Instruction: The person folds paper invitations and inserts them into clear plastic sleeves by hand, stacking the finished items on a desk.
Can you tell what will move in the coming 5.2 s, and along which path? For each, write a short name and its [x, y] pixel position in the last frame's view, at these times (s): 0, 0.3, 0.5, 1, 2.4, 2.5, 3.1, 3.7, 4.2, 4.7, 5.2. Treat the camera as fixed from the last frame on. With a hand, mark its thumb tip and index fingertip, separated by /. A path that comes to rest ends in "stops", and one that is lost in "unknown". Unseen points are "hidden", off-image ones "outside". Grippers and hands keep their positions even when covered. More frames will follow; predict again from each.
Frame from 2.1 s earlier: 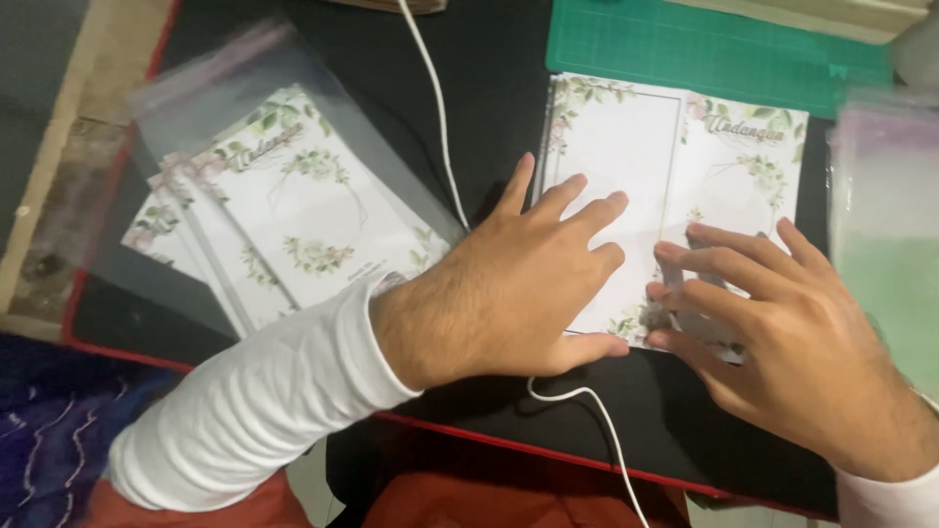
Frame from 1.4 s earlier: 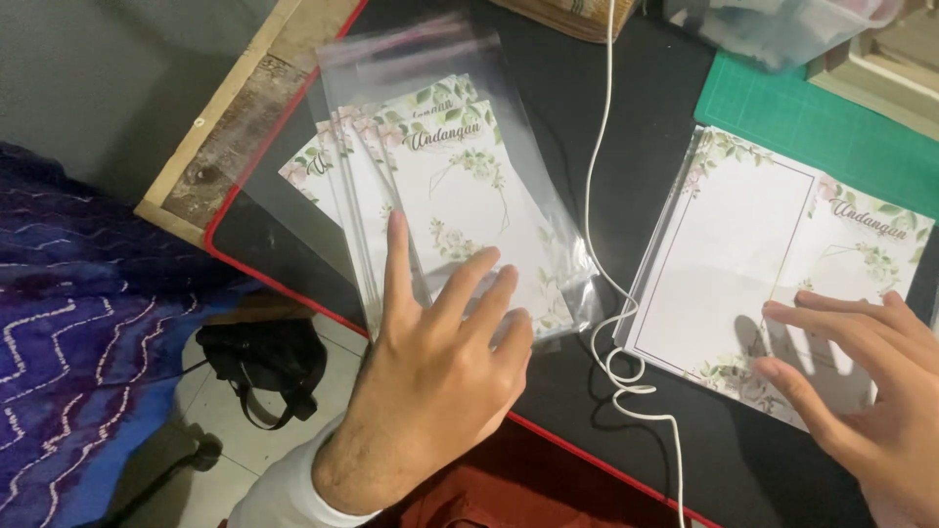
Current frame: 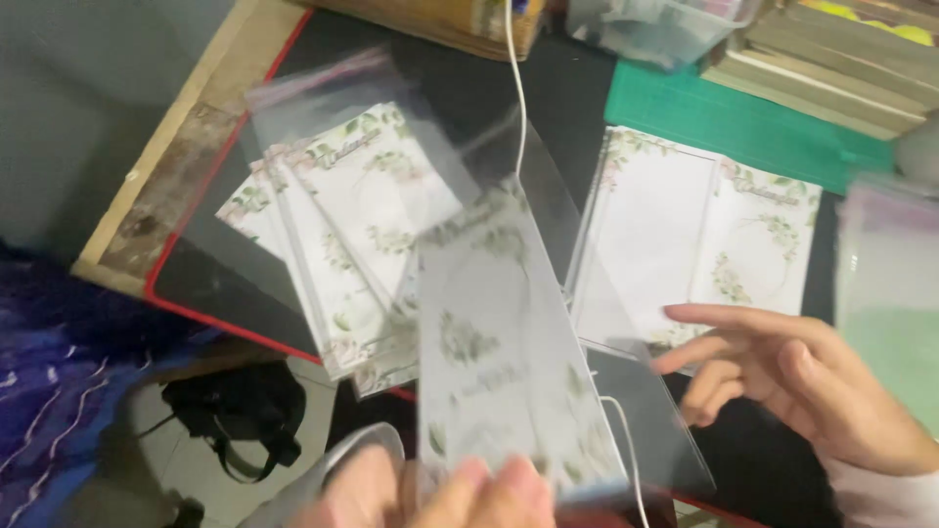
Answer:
floral invitation card: hidden hidden hidden [756, 326] [734, 262] [728, 261] [713, 262] [720, 264] [722, 268] [763, 223] [744, 246]
clear plastic sleeve: hidden hidden hidden [797, 321] [785, 261] [778, 261] [752, 260] [773, 262] [780, 267] [808, 213] [804, 256]
floral invitation card: hidden [615, 372] [749, 249] [772, 200] [432, 177] [432, 177] [414, 201] [371, 217] [536, 131] stops
clear plastic sleeve: hidden [633, 352] [772, 238] [820, 191] [458, 161] [458, 161] [447, 179] [394, 189] [527, 108] stops
right hand: [786, 348]/[667, 315] [724, 342]/[724, 335] [874, 276]/[862, 244] outside/[926, 240] outside outside outside/[938, 224] outside outside outside outside

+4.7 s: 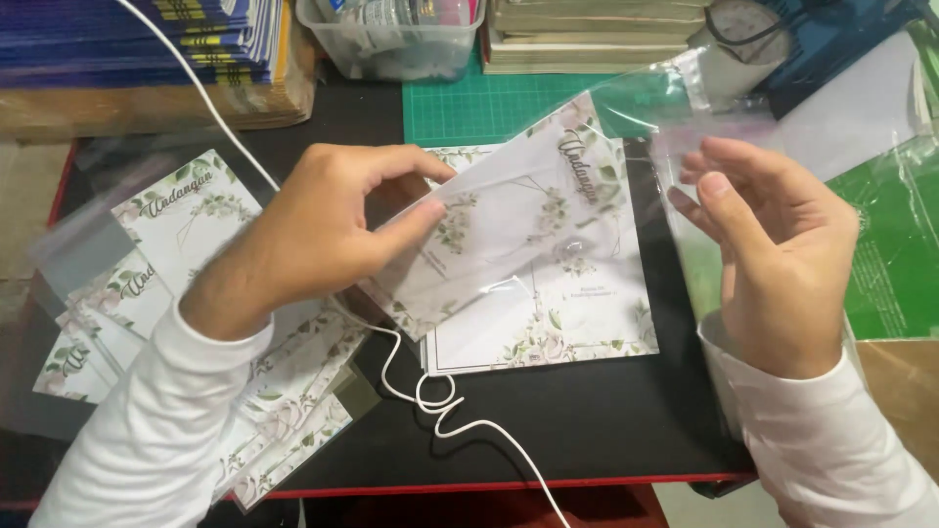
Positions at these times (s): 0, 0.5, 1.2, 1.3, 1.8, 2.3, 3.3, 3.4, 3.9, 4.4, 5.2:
floral invitation card: [502, 220] [483, 252] [477, 260] [476, 261] [491, 273] [790, 89] [510, 310] [510, 310] [510, 310] [536, 274] [515, 220]
clear plastic sleeve: [536, 198] [526, 241] [517, 253] [515, 253] [517, 262] [427, 126] [404, 133] [442, 142] [725, 267] [753, 254] [719, 252]
left hand: [439, 208]/[456, 196] [408, 228]/[445, 198] [415, 237]/[451, 201] [419, 239]/[451, 203] [427, 252]/[464, 211] [301, 100]/[268, 68] [306, 102]/[280, 76] [318, 92]/[278, 74] [480, 309]/[484, 266] [492, 396]/[511, 320] [511, 275]/[502, 272]
right hand: [705, 180]/[710, 148] [767, 209]/[695, 274] [648, 241]/[634, 207] [630, 261]/[616, 226] [619, 263]/[615, 256] [856, 167]/[845, 152] [433, 195]/[444, 201] [449, 166]/[459, 195] [824, 374]/[826, 277] [886, 520]/[858, 434] [819, 412]/[833, 432]

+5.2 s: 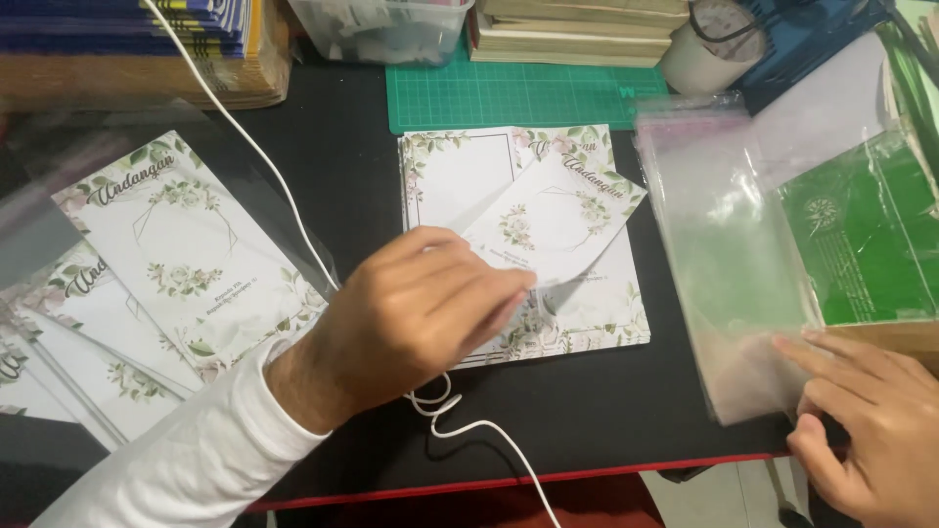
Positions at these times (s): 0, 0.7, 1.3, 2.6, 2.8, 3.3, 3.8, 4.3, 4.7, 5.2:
floral invitation card: [536, 235] [529, 182] [477, 133] [580, 155] [631, 184] [588, 212] [538, 212] [522, 248] [512, 248] [512, 249]
clear plastic sleeve: [726, 264] [717, 233] stops
left hand: [528, 291]/[519, 288] [412, 176]/[407, 163] [352, 169]/[348, 157] [561, 381]/[566, 360] [543, 293]/[443, 199] [573, 426]/[576, 282] [541, 348]/[545, 339] [511, 381]/[531, 288] [498, 227]/[465, 113] [493, 207]/[475, 140]
right hand: [807, 414]/[819, 432] [760, 372]/[751, 310] [699, 348]/[721, 291] [612, 190]/[557, 172] [669, 176]/[595, 145] [617, 221]/[568, 205] [627, 205]/[619, 183] [602, 244]/[627, 157] [547, 387]/[541, 227] [540, 389]/[545, 236]

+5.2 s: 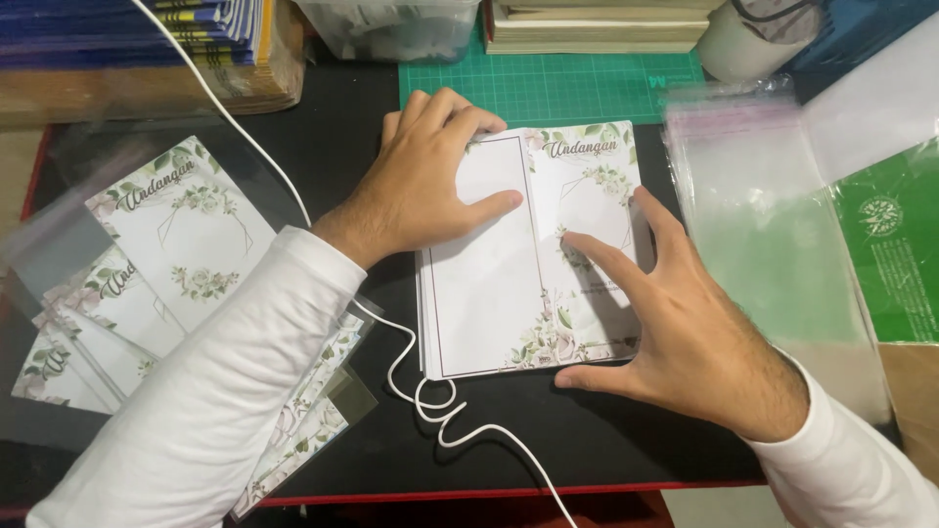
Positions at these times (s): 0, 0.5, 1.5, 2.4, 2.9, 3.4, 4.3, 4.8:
floral invitation card: [536, 249] [533, 244] [553, 307] stops
floral invitation card: [198, 249] [198, 249] [198, 249] [198, 249] [180, 338] [409, 295] [456, 157] [434, 161]
clear plastic sleeve: [191, 224] [191, 224] [191, 224] [191, 224] [198, 309] [428, 255] [498, 160] [479, 169]
left hand: [517, 205]/[499, 135] [528, 214]/[521, 132] [312, 352]/[289, 278] [329, 462]/[237, 401] [223, 451]/[214, 423] outside/[422, 518] [331, 168]/[324, 150] [328, 175]/[320, 150]
right hand: [561, 394]/[569, 238] [549, 383]/[550, 251] [526, 373]/[512, 295] [559, 357]/[515, 298] [556, 382]/[520, 309] [710, 309]/[573, 220] [784, 135]/[764, 84] [735, 159]/[720, 183]

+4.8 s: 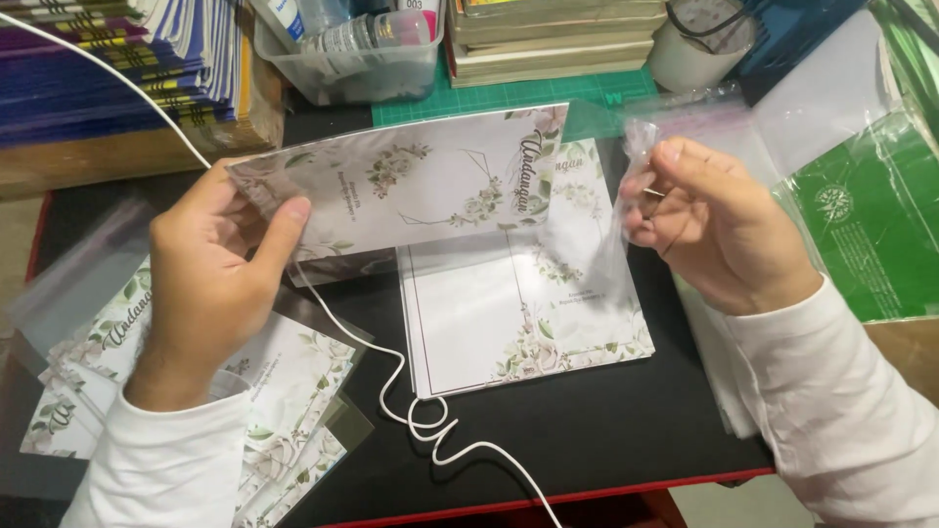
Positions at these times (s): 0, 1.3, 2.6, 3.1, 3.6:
floral invitation card: [403, 183] [446, 203] [449, 199] [727, 80] [668, 191]
clear plastic sleeve: [448, 188] [488, 207] [485, 210] [377, 179] [390, 187]
left hand: [302, 204]/[293, 182] [305, 210]/[306, 167] [304, 223]/[302, 182] [262, 192]/[178, 110] [277, 219]/[318, 192]
right hand: [665, 155]/[656, 178] [609, 215]/[596, 194] [599, 207]/[604, 187] [885, 133]/[863, 101] [814, 96]/[796, 59]

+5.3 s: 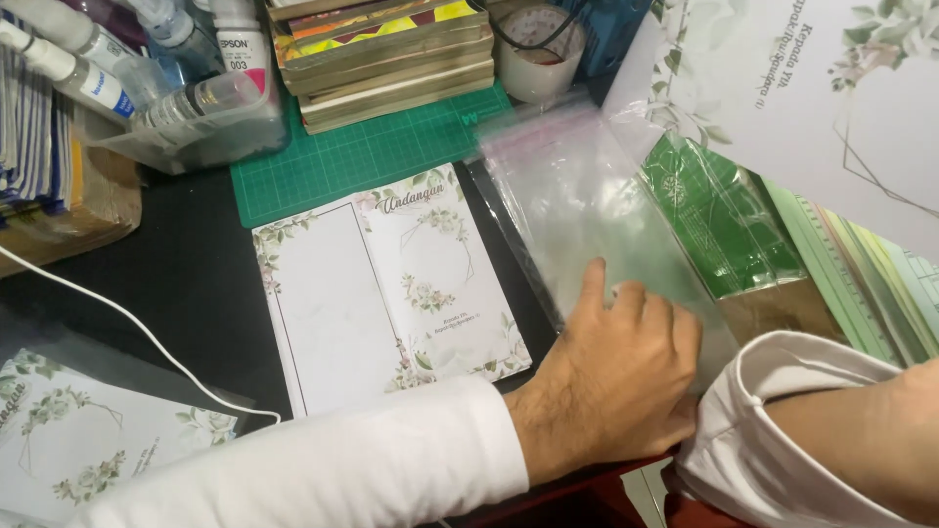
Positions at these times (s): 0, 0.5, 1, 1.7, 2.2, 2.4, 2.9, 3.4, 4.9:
floral invitation card: hidden hidden [596, 162] [390, 301] [339, 278] [330, 266] [363, 299] [365, 308] [366, 318]
clear plastic sleeve: [602, 242] [606, 257] [501, 256] stops
left hand: [694, 396]/[655, 332] [683, 402]/[642, 301] [387, 380]/[358, 281] [338, 434]/[331, 410] [286, 473]/[314, 434] [303, 434]/[304, 424] [365, 435]/[363, 402] [367, 448]/[365, 397] [356, 240]/[337, 191]

